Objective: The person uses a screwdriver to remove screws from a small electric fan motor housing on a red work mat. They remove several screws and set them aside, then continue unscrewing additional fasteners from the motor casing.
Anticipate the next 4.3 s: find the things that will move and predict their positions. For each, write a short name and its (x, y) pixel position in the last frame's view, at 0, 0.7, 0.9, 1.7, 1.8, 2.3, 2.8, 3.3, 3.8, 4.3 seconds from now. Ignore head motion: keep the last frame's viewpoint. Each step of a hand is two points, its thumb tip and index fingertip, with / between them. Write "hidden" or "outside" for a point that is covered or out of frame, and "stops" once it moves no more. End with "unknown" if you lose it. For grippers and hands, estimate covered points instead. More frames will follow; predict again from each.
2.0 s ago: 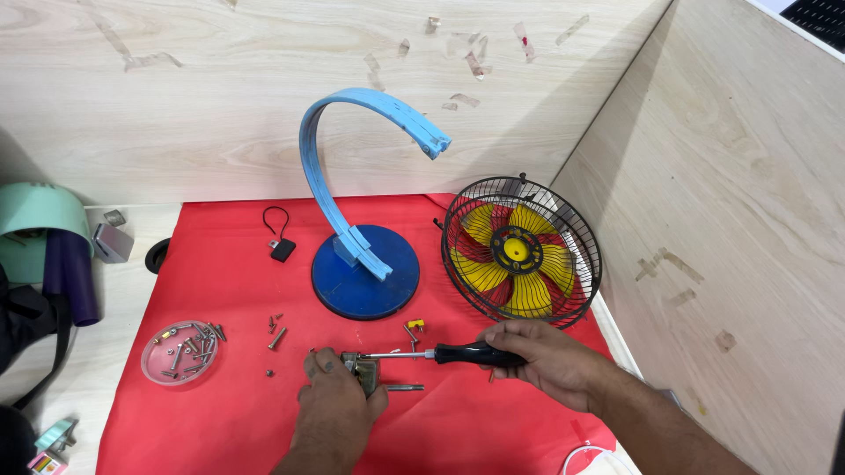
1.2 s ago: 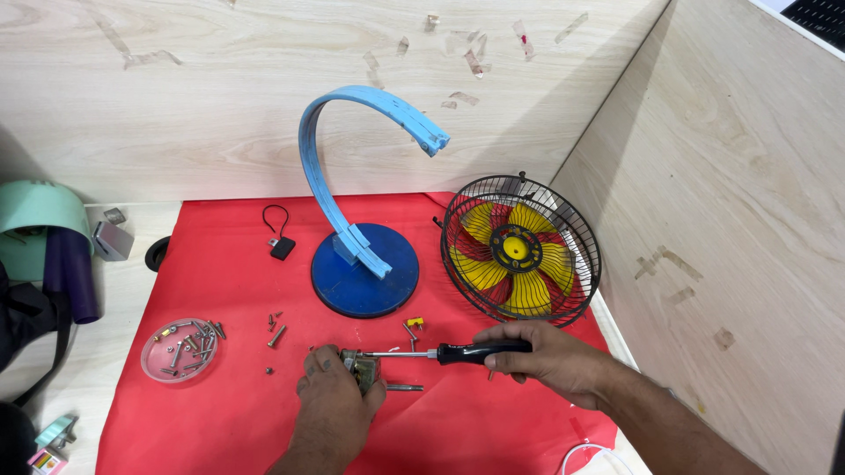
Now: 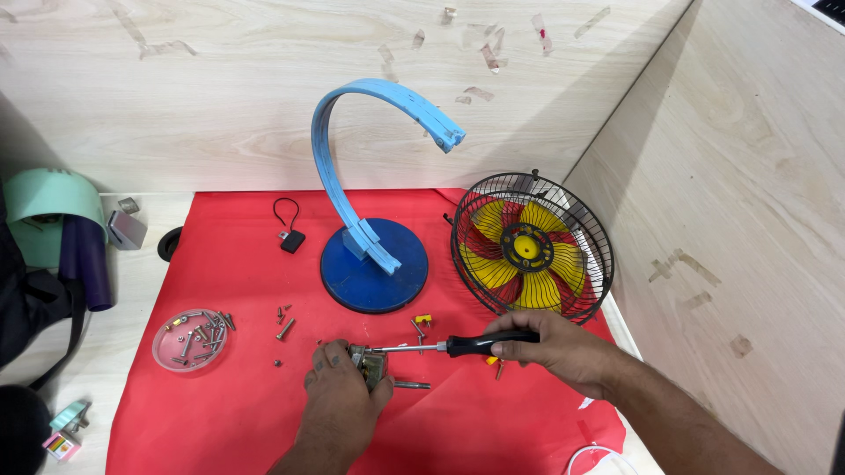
black-handled screwdriver: (454, 346) (453, 361) (453, 353) (458, 354) (458, 353) (471, 347) (473, 342) (450, 352) stops
left hand: (389, 379)/(345, 353) (387, 379)/(341, 348) (387, 379)/(341, 350) (343, 348)/(342, 352) (343, 346)/(342, 354) (337, 360)/(335, 356) (347, 344)/(338, 352) (357, 342)/(344, 348) stops
right hand: (493, 348)/(486, 342) (501, 338)/(489, 363) (490, 358)/(485, 345) (497, 339)/(487, 340) (498, 342)/(488, 340) (511, 338)/(498, 328) (509, 338)/(499, 332) (467, 366)/(464, 341) (382, 346)/(382, 340) (387, 364)/(387, 360)

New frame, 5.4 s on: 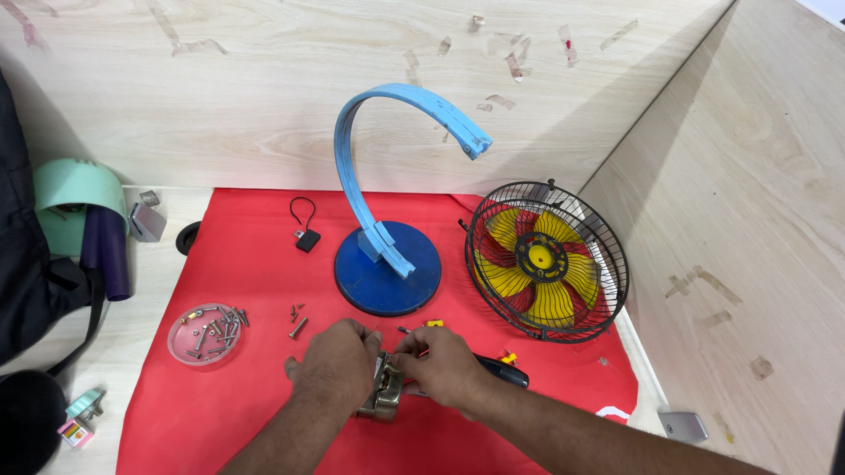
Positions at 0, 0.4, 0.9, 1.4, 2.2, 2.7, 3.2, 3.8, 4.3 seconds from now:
long silver screw: hidden hidden (404, 331) (417, 315) (417, 331) (415, 327) (412, 330) (419, 330) (412, 329)
left hand: (376, 338)/(366, 347) (378, 339)/(367, 345) (394, 320)/(386, 329) (400, 314)/(399, 316) (397, 325)/(396, 326) (395, 322)/(395, 329) (400, 315)/(402, 325) (403, 322)/(403, 321) (401, 318)/(396, 311)
right hand: (396, 361)/(399, 360) (401, 355)/(404, 361) (414, 334)/(414, 333) (427, 315)/(422, 316) (420, 325)/(414, 324) (417, 321)/(412, 322) (414, 308)/(423, 339) (420, 301)/(417, 335) (413, 312)/(413, 338)

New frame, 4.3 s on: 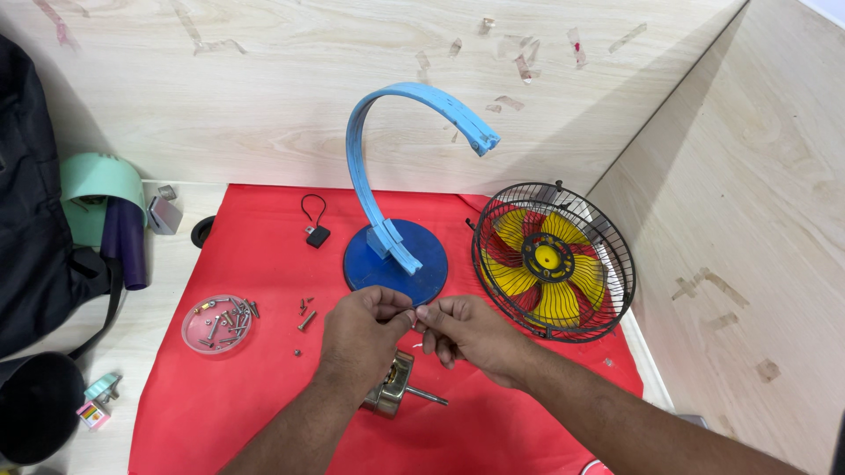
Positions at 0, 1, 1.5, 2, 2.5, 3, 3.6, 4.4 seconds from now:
black-handled screwdriver: (464, 349) (464, 349) (462, 351) (475, 342) (483, 288) (485, 275) (478, 272) (462, 318)
metal fan motor: (389, 383) (392, 363) (391, 360) (377, 349) (383, 277) (417, 278) (429, 303) (369, 300)
long silver screw: (415, 309) (446, 332) (461, 364) stops
left hand: (408, 313)/(404, 307) (416, 386)/(370, 317) (410, 388)/(363, 331) (398, 368)/(358, 336) (410, 296)/(358, 259) (446, 299)/(385, 257) (445, 341)/(411, 267) (388, 330)/(350, 266)
right hand: (421, 307)/(420, 333) (449, 332)/(450, 335) (467, 376)/(467, 328) (493, 355)/(500, 330) (476, 313)/(486, 317) (474, 286)/(455, 281) (461, 302)/(455, 290) (475, 332)/(471, 316)

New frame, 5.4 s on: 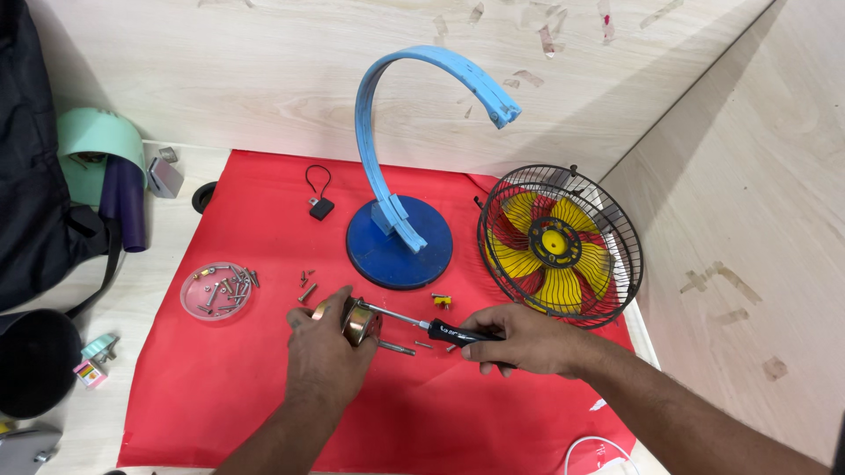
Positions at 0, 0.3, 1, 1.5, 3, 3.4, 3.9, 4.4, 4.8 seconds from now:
black-handled screwdriver: (437, 330) (443, 319) (445, 316) (444, 315) (444, 309) (443, 308) stops
left hand: (374, 336)/(344, 284) (379, 335)/(345, 290) (380, 345)/(353, 296) (377, 353)/(356, 299) (379, 354)/(353, 297) stops
right hand: (463, 356)/(461, 355) (468, 334)/(461, 338) (484, 300)/(477, 320) (475, 303)/(494, 337) (473, 298)/(487, 318) (478, 286)/(479, 312) (478, 290)/(472, 297) (482, 290)/(481, 309) (481, 292)/(475, 296)

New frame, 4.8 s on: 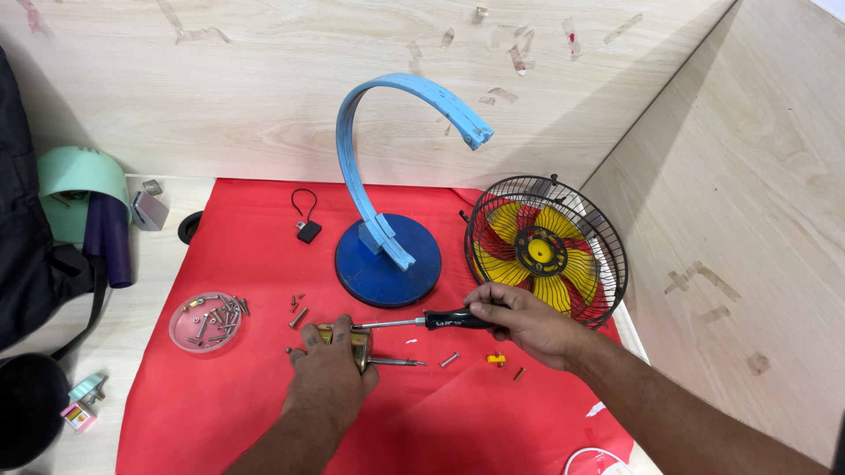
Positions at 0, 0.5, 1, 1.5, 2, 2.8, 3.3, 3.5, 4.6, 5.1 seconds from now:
black-handled screwdriver: (433, 319) (435, 328) (434, 317) (436, 325) (435, 322) (435, 323) (433, 316) (434, 318) (427, 296) (427, 290)
right hand: (472, 306)/(467, 310) (478, 306)/(479, 332) (476, 291)/(466, 306) (474, 307)/(480, 330) (486, 303)/(470, 301) (477, 316)/(475, 317) (482, 298)/(474, 287) (477, 299)/(466, 293) (452, 265)/(453, 269) (458, 296)/(453, 267)

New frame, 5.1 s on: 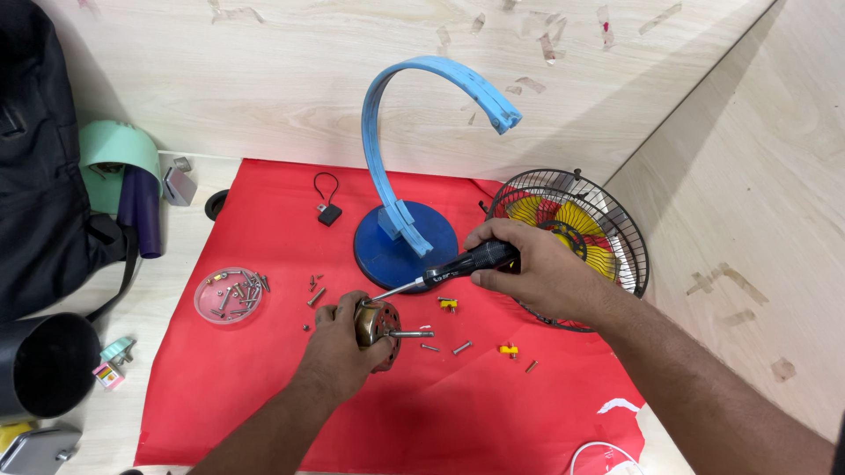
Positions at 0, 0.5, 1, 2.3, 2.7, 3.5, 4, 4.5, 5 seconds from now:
black-handled screwdriver: (442, 273) (440, 278) (440, 281) (441, 276) (438, 272) (444, 270) (444, 265) (434, 273) (424, 284)
left hand: (389, 347)/(361, 297) (391, 341)/(348, 299) (389, 333)/(338, 283) (390, 329)/(352, 287) (390, 328)/(353, 287) (392, 336)/(359, 289) (391, 336)/(360, 290) (385, 332)/(352, 287) (381, 327)/(343, 288)
right hand: (474, 280)/(470, 252) (469, 277)/(462, 241) (478, 285)/(463, 251) (478, 280)/(475, 253) (479, 266)/(471, 233) (478, 266)/(478, 246) (484, 269)/(481, 241) (479, 259)/(473, 213) (492, 233)/(465, 247)

